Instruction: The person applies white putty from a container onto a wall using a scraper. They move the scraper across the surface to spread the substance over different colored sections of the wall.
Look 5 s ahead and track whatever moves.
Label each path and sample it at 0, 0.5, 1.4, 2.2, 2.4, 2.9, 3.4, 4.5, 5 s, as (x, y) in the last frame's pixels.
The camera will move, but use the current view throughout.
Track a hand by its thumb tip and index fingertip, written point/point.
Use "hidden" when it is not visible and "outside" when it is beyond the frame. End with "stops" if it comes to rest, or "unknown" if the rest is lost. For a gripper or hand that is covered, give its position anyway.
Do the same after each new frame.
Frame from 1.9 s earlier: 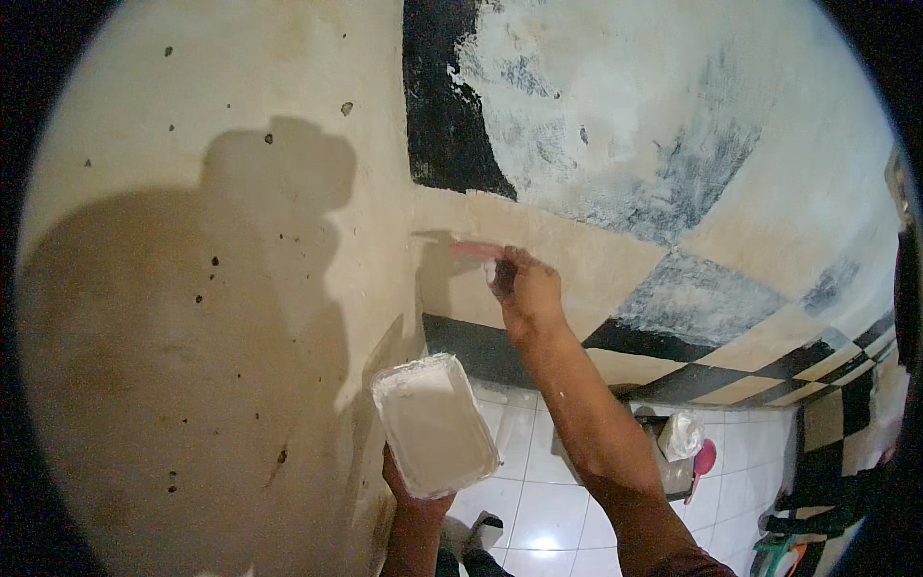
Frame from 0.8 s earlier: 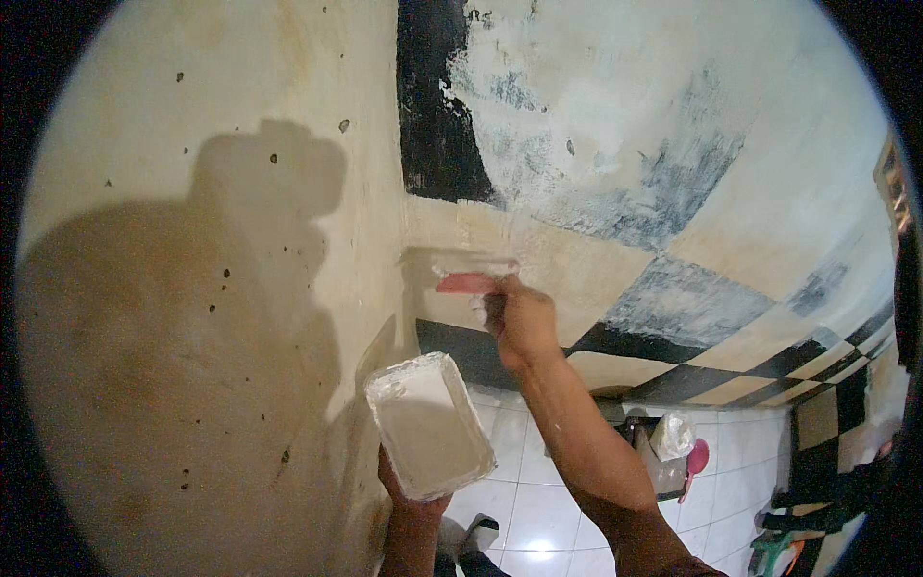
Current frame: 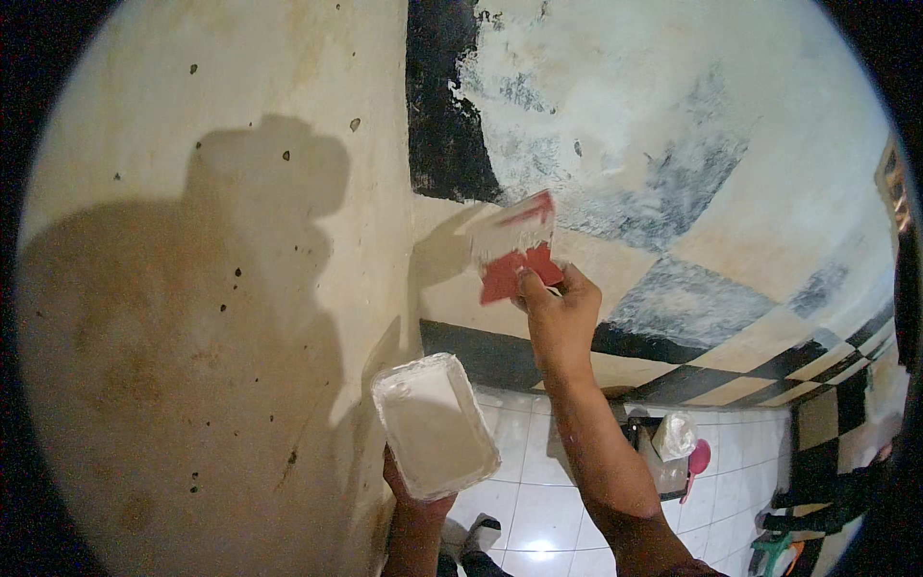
red putty scraper: (515, 248) (493, 209) (524, 120) (499, 258) (512, 300) (490, 269) (538, 279) (494, 404) (528, 397)
rectangular plastic putty container: (436, 426) (435, 426) hidden (432, 428) (436, 427) (439, 429) (438, 426) (469, 415) (474, 409)
right hand: (528, 267)/(524, 266) (492, 263)/(482, 231) (514, 173)/(496, 135) (489, 313)/(478, 293) (505, 328)/(495, 307) (476, 300)/(474, 276) (525, 306)/(520, 286) (497, 418)/(504, 416) (544, 393)/(537, 389)

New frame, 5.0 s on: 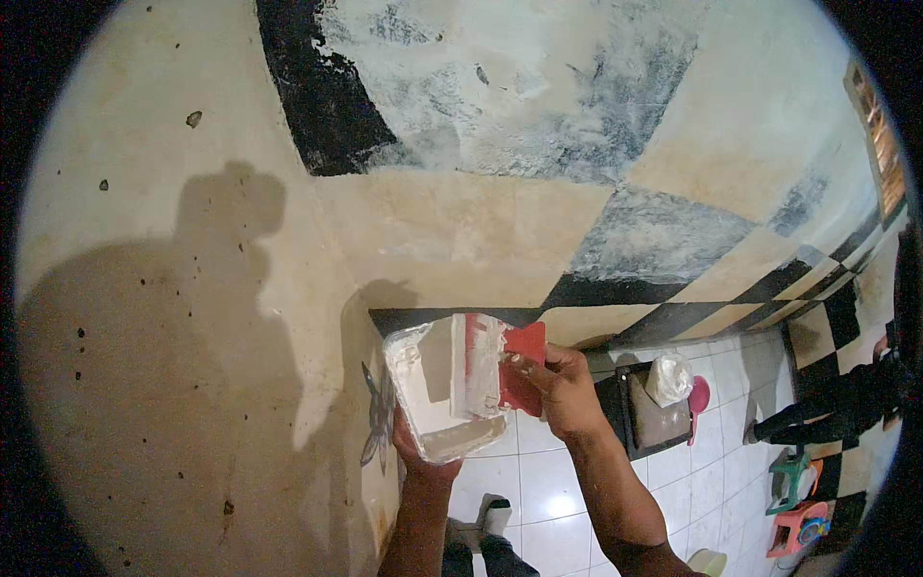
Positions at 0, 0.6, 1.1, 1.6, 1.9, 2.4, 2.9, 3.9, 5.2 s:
red putty scraper: (498, 366) (485, 355) (489, 285) (502, 219) (490, 294) (495, 253) (523, 214) (480, 276) (439, 193)
rectangular plastic putty container: (444, 389) (421, 386) (408, 395) (409, 406) (410, 406) (413, 409) (413, 413) (409, 416) hidden
left hand: (397, 405)/(422, 372) (379, 401)/(402, 368) (366, 409)/(388, 374) (363, 424)/(389, 386) (369, 423)/(389, 391) (370, 429)/(389, 394) (370, 434)/(389, 399) (362, 436)/(383, 401) unknown
right hand: (514, 359)/(506, 356) (513, 363)/(503, 349) (506, 288)/(500, 284) (530, 220)/(515, 219) (505, 300)/(499, 299) (510, 248)/(497, 253) (558, 209)/(547, 222) (469, 314)/(459, 294) (419, 261)/(412, 239)

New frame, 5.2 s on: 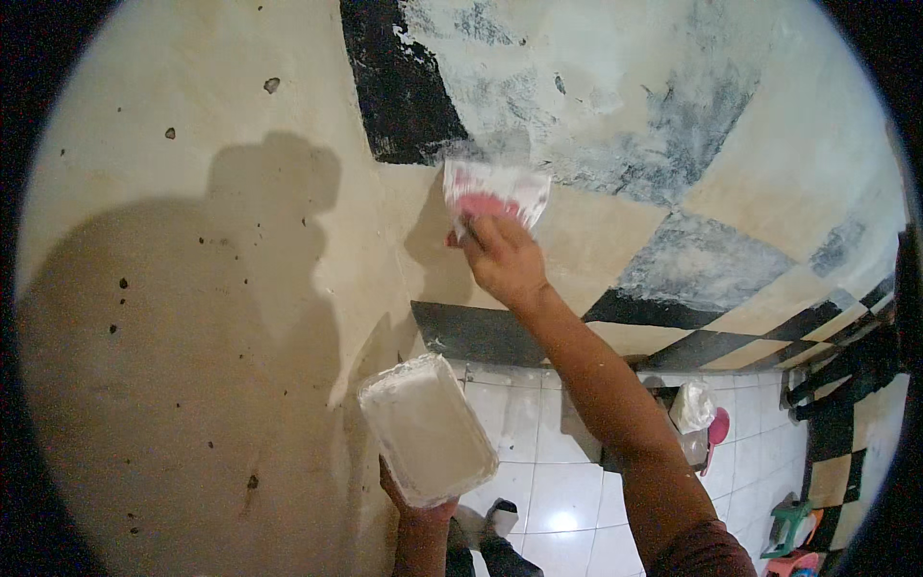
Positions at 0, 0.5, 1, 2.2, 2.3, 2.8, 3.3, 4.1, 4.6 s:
red putty scraper: (493, 198) (486, 256) (494, 178) (580, 294) (573, 307) (541, 312) (522, 293) (453, 162) (508, 310)
rectangular plastic putty container: hidden hidden hidden (461, 438) (458, 439) (456, 438) (448, 435) (418, 445) (429, 444)
right hand: (466, 265)/(461, 241) (469, 293)/(464, 271) (465, 247)/(463, 230) (562, 325)/(558, 305) (557, 340)/(553, 321) (528, 340)/(521, 322) (501, 316)/(491, 297) (418, 240)/(417, 220) (502, 350)/(505, 328)

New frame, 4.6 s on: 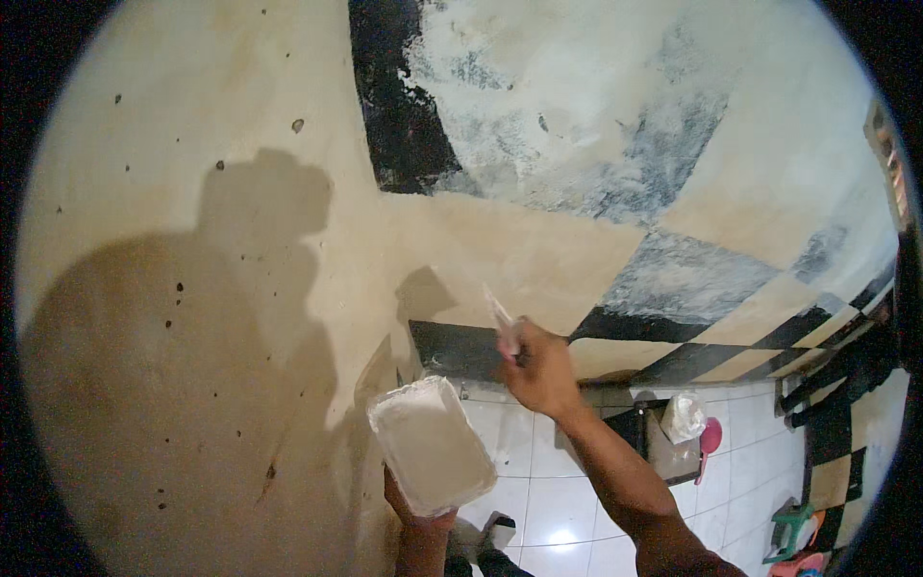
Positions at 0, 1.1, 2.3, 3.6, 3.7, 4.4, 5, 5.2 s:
red putty scraper: (505, 323) (552, 392) (502, 206) (478, 258) (475, 257) (484, 161) (467, 178) (426, 187)
rectangular plastic putty container: (431, 446) (494, 416) (441, 397) (404, 425) (403, 426) (414, 435) stops
left hand: (386, 460)/(413, 422) (439, 421)/(476, 381) (367, 422)/(403, 375) (340, 447)/(377, 398) (337, 449)/(375, 398) (352, 455)/(392, 407) (349, 452)/(385, 409) (347, 456)/(386, 418)
right hand: (499, 359)/(502, 340) (566, 398)/(566, 376) (495, 212)/(488, 205) (455, 291)/(442, 274) (453, 289)/(441, 272) (433, 169)/(447, 168) (414, 190)/(434, 188) (388, 221)/(402, 214)

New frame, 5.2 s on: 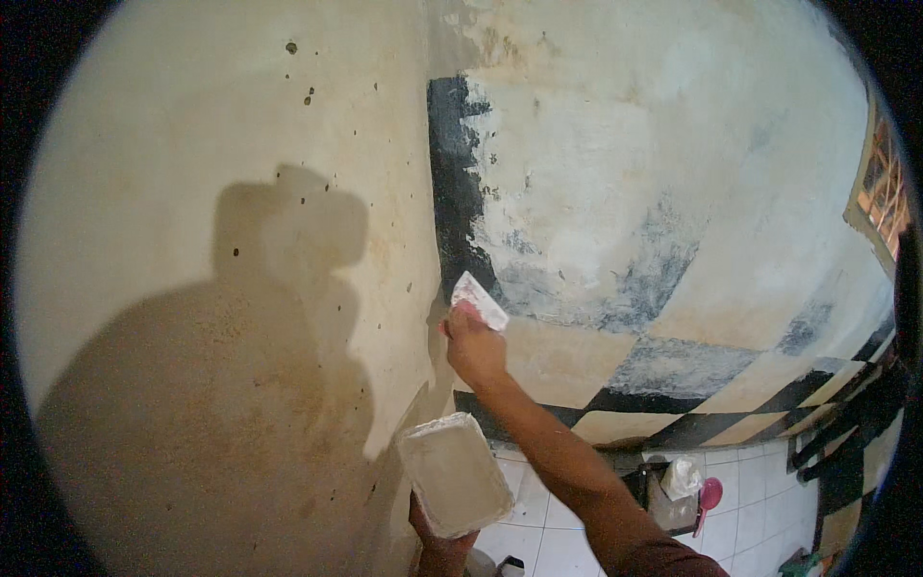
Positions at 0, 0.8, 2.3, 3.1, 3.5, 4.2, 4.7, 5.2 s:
red putty scraper: (475, 306) (539, 295) (607, 282) (598, 353) (636, 281) (664, 229) (621, 325) (662, 288)
rectangular plastic putty container: (454, 475) (464, 474) (479, 478) (506, 476) (514, 474) (514, 475) (504, 475) (519, 473)
left hand: (411, 484)/(440, 461) (421, 480)/(449, 457) (436, 488)/(460, 459) (467, 479)/(493, 458) (474, 481)/(499, 451) (471, 483)/(497, 452) (464, 483)/(483, 453) (475, 483)/(497, 450)
right hand: (447, 329)/(457, 324) (519, 334)/(521, 321) (586, 320)/(588, 306) (584, 376)/(585, 362) (612, 321)/(616, 302) (645, 271)/(644, 249) (602, 361)/(607, 350) (650, 324)/(648, 304)

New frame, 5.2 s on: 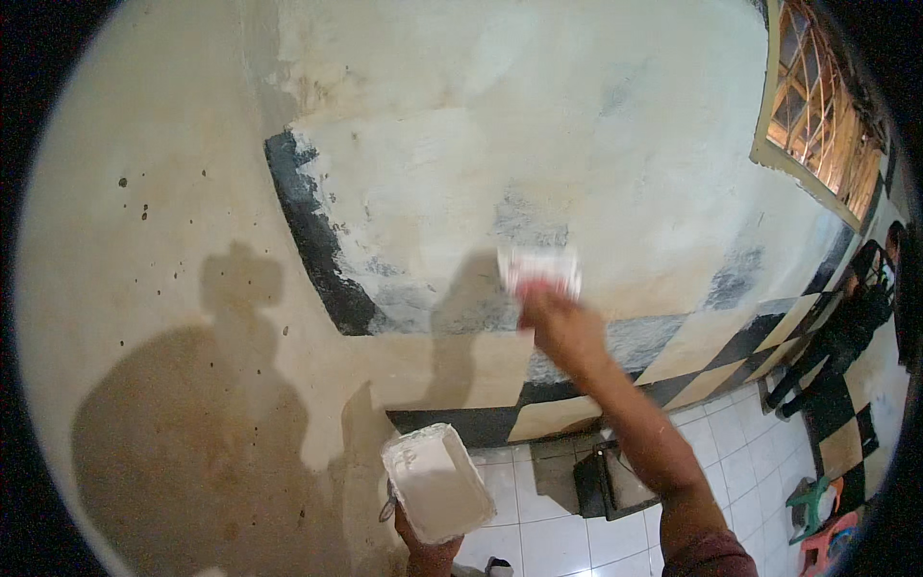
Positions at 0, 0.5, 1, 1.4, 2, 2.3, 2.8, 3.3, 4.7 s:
red putty scraper: (539, 278) (536, 352) (518, 336) (533, 207) (531, 387) (502, 476) (511, 485) (506, 485) (514, 403)
rectangular plastic putty container: (438, 483) (446, 485) (452, 485) (444, 490) (453, 494) (455, 495) (471, 501) (475, 499) (462, 427)
left hand: (395, 499)/(414, 465) (403, 494)/(427, 467) (404, 492)/(430, 464) (403, 503)/(426, 469) (405, 502)/(437, 477) (411, 502)/(440, 471) (421, 504)/(453, 469) (427, 505)/(467, 467) (416, 419)/(468, 400)
right hand: (535, 318)/(526, 298) (520, 381)/(519, 363) (507, 365)/(506, 343) (521, 261)/(518, 235) (525, 418)/(529, 403) (523, 476)/(526, 471) (517, 465)/(525, 465) (525, 479)/(526, 468) (554, 391)/(550, 393)

